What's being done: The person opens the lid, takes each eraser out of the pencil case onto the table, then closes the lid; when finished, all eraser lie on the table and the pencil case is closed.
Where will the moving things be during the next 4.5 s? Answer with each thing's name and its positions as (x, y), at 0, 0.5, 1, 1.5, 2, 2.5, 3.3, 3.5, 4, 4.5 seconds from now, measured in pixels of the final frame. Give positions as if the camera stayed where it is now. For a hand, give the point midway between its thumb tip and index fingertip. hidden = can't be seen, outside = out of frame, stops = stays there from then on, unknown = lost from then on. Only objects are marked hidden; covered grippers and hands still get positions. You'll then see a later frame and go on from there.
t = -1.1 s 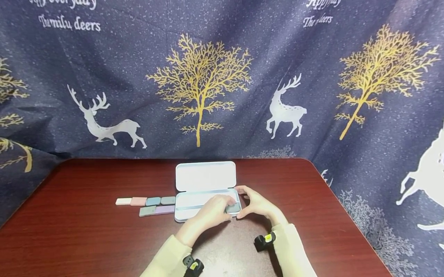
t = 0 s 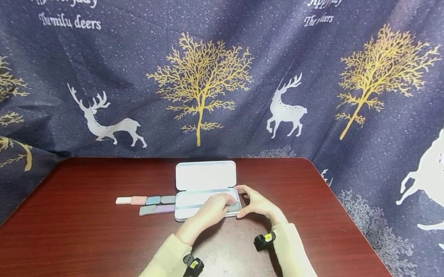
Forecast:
grey eraser: (234, 207) (234, 207) (234, 207) (234, 207) (232, 207) (218, 204) (167, 200) (159, 201) (140, 205) (130, 211)
left hand: (230, 206) (231, 206) (231, 208) (231, 208) (229, 207) (217, 204) (166, 199) (157, 201) (139, 204) (127, 211)

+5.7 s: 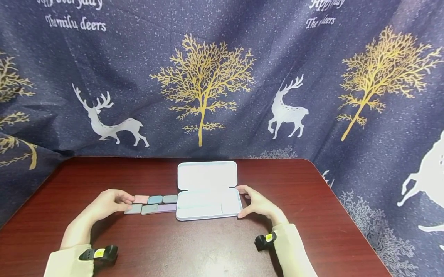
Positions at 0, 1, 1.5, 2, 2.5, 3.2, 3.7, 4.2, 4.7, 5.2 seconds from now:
pale blue hinged pencil case: (208, 190) (208, 190) (208, 190) (208, 190) (208, 190) (208, 190) (209, 195) (210, 201) (210, 203) hidden
left hand: (131, 206) (133, 203) (148, 192) (163, 179) (173, 170) (177, 172) (179, 178) (180, 187) (182, 195) unknown

